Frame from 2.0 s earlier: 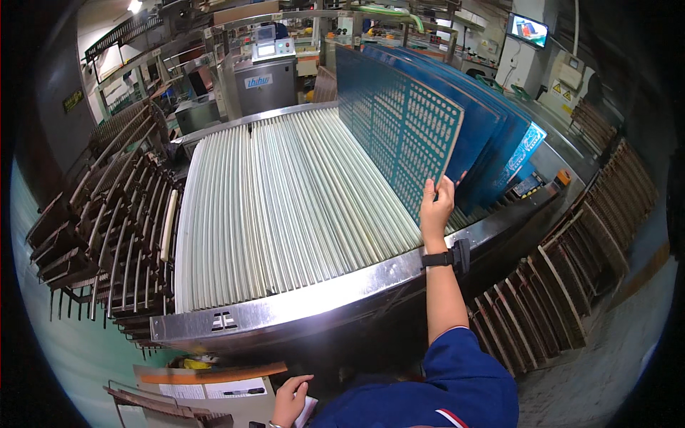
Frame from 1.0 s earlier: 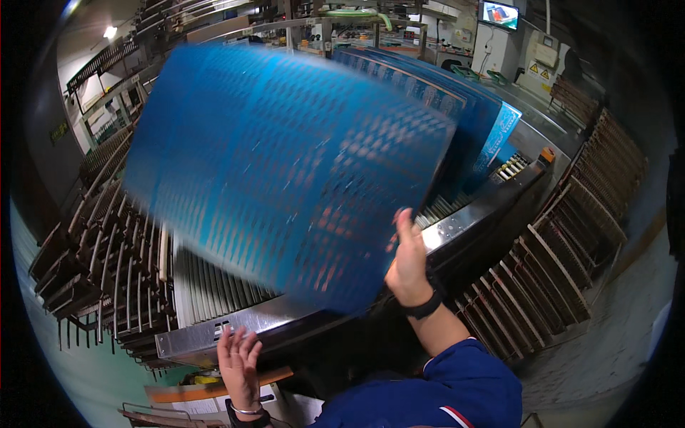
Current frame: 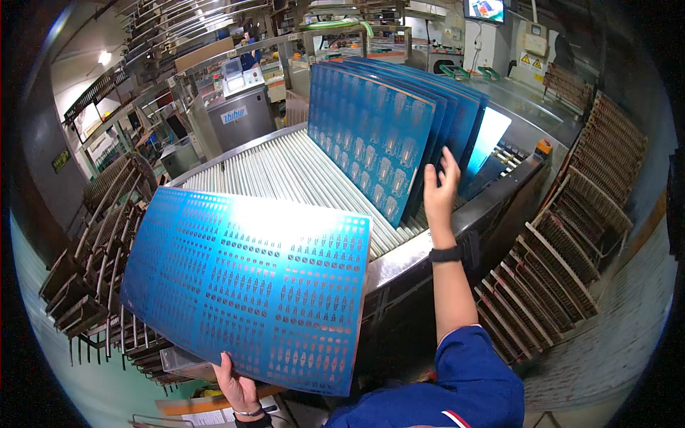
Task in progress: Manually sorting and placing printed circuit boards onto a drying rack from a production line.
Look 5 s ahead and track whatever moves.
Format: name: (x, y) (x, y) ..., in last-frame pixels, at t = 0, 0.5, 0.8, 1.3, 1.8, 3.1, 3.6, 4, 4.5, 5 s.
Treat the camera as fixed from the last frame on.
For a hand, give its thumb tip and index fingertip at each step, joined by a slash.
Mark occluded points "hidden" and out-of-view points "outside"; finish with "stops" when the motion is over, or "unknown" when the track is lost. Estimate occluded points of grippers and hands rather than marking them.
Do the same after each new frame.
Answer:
blue circuit board with dense rows of small copper pads: (246, 284) (237, 295) (239, 294) (242, 294) (226, 308) (274, 340) (362, 392) (353, 382) hidden hidden
pair of blue circuit boards with large copper motifs: (366, 137) (337, 136) (339, 133) (341, 129) (347, 146) (320, 191) stops
left hand: (221, 356)/(213, 339) (218, 366)/(210, 348) (222, 369)/(214, 352) (225, 373)/(219, 358) (228, 399)/(223, 385) (293, 427)/(293, 420) (345, 415)/(341, 402) outside outside outside
right hand: (427, 168)/(442, 152) (372, 187)/(372, 173) (373, 191)/(369, 176) (369, 191)/(367, 173) (381, 222)/(386, 195) (289, 307)/(253, 258) (431, 325)/(435, 313) (382, 358)/(383, 352) (370, 352)/(369, 350) (365, 344)/(363, 341)

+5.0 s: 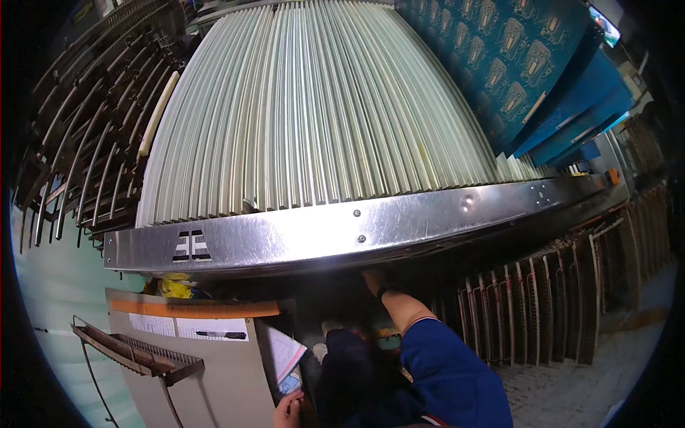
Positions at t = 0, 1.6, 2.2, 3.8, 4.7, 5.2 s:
pair of blue circuit boards with large copper motifs: (498, 59) (534, 19) (600, 36) outside (425, 407) (407, 397)
left hand: (296, 400)/(298, 393) (293, 387)/(296, 376) (304, 384)/(306, 374) (345, 393)/(370, 389) (364, 409)/(364, 394) (340, 388)/(347, 378)
right hand: (363, 273)/(363, 268) (534, 67)/(529, 70) (587, 63)/(572, 84) unknown

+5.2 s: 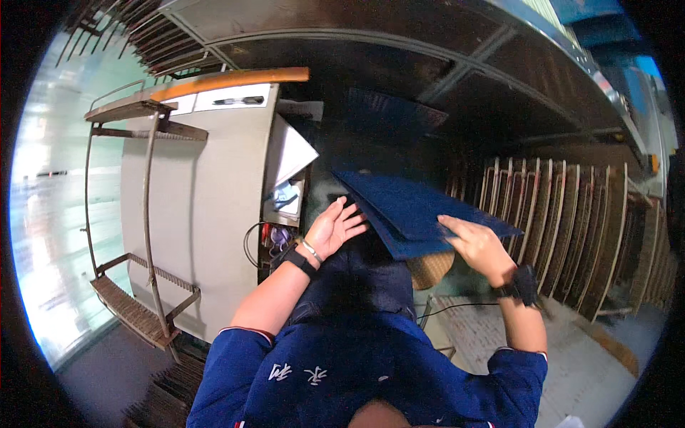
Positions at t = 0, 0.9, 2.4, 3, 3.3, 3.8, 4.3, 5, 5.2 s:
pair of blue circuit boards with large copper motifs: (412, 214) (376, 114) (317, 187) hidden hidden hidden hidden hidden hidden
single blue circuit board with large copper motifs: hidden hidden outside (53, 148) (66, 148) (73, 145) (42, 211) (46, 241) (43, 241)
slotted metal drying rack: (134, 219) (134, 219) (149, 205) (152, 224) (149, 225) (159, 247) (158, 232) stops
left hand: (340, 201)/(350, 198) (300, 254)/(304, 245) (131, 300)/(124, 311) (142, 308)/(131, 323) (144, 323)/(133, 334) (144, 336)/(139, 344) (86, 321)/(83, 321) (100, 322)/(101, 324) (100, 321)/(102, 323)
right hand: (453, 243)/(446, 225) (394, 118)/(397, 114) unknown

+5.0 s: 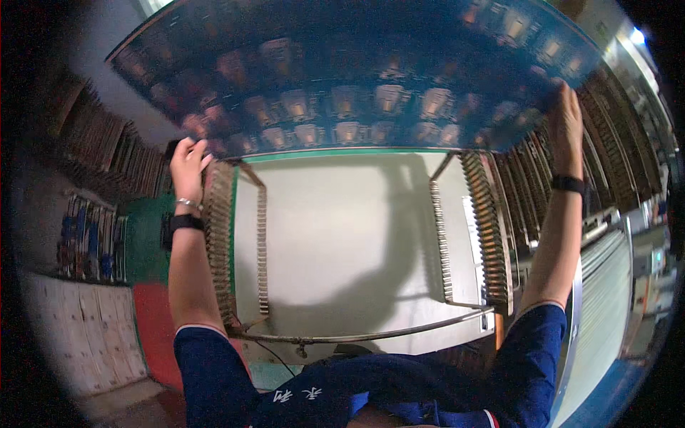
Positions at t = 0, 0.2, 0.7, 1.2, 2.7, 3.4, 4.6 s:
single blue circuit board with large copper motifs: (348, 75) (353, 78) (360, 69) (380, 69) (358, 86) (341, 76) (331, 91)
slotted metal drying rack: (351, 246) (351, 246) (335, 238) (335, 243) (350, 245) stops
left hand: (198, 146)/(194, 144) (199, 144)/(196, 147) (219, 222)/(188, 202) (213, 224)/(187, 204) (190, 152)/(185, 162) (218, 194)/(193, 178) (203, 200)/(181, 182)
right hand: (559, 85)/(549, 81) (554, 86)/(546, 80) (572, 136)/(572, 125) (574, 155)/(577, 143) (542, 92)/(531, 87) (552, 104)/(552, 95) (540, 93)/(524, 85)

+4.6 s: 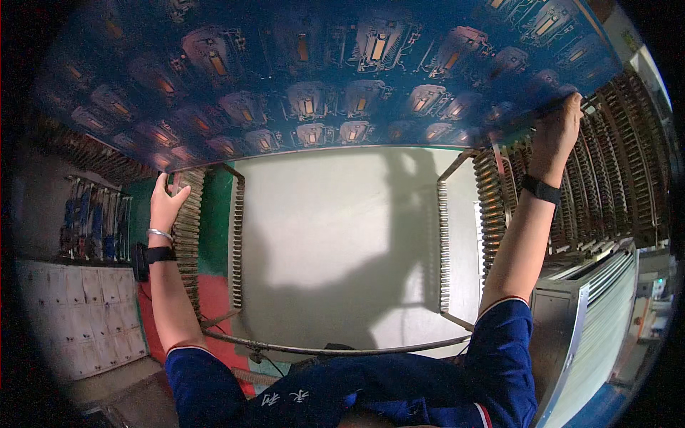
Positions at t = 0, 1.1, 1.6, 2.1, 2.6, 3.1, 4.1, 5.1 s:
single blue circuit board with large copper motifs: (326, 70) (332, 58) (317, 62) (327, 77) (287, 100) (268, 131) (298, 77) (279, 140)
slotted metal drying rack: (337, 251) (318, 247) (326, 253) (326, 253) (302, 254) (305, 253) (301, 249) (300, 247)
left hand: (187, 187)/(166, 167) (191, 182)/(171, 156) (185, 146)/(184, 148) (186, 148)/(180, 157) (184, 184)/(167, 164) (190, 185)/(179, 171) (191, 188)/(182, 177) (186, 189)/(177, 176)
right hand: (580, 97)/(562, 84) (559, 92)/(573, 82) (567, 103)/(572, 92) outside (373, 39)/(393, 37) (346, 67)/(364, 58) (457, 8)/(464, 3) (343, 103)/(358, 95)

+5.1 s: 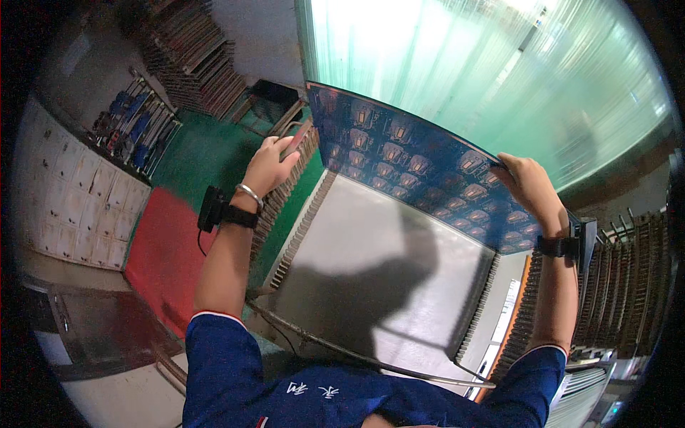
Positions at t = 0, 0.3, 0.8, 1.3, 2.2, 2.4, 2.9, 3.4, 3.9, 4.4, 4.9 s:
single blue circuit board with large copper motifs: (423, 166) (438, 179) stops
slotted metal drying rack: (391, 262) (384, 263) (394, 282) (400, 274) (359, 260) (359, 263) (365, 254) (365, 254) (367, 253) (371, 245) (384, 255)
left hand: (296, 155)/(290, 137) (296, 163)/(294, 138) (271, 166)/(271, 143) (274, 179)/(268, 148) (274, 186)/(284, 161) (272, 173)/(290, 163) (292, 146)/(306, 147) (349, 128)/(361, 135) (355, 173)/(366, 188) (350, 168)/(364, 183) (346, 172)/(359, 188)
right hand: (496, 171)/(503, 169) (554, 164)/(546, 150) (547, 310)/(541, 309) (545, 304)/(539, 302) (465, 362)/(485, 335) (461, 389)/(484, 362) (291, 367)/(325, 364) (203, 383)/(242, 399) (370, 92)/(382, 95) (407, 174)/(405, 184) (401, 183)/(405, 190)

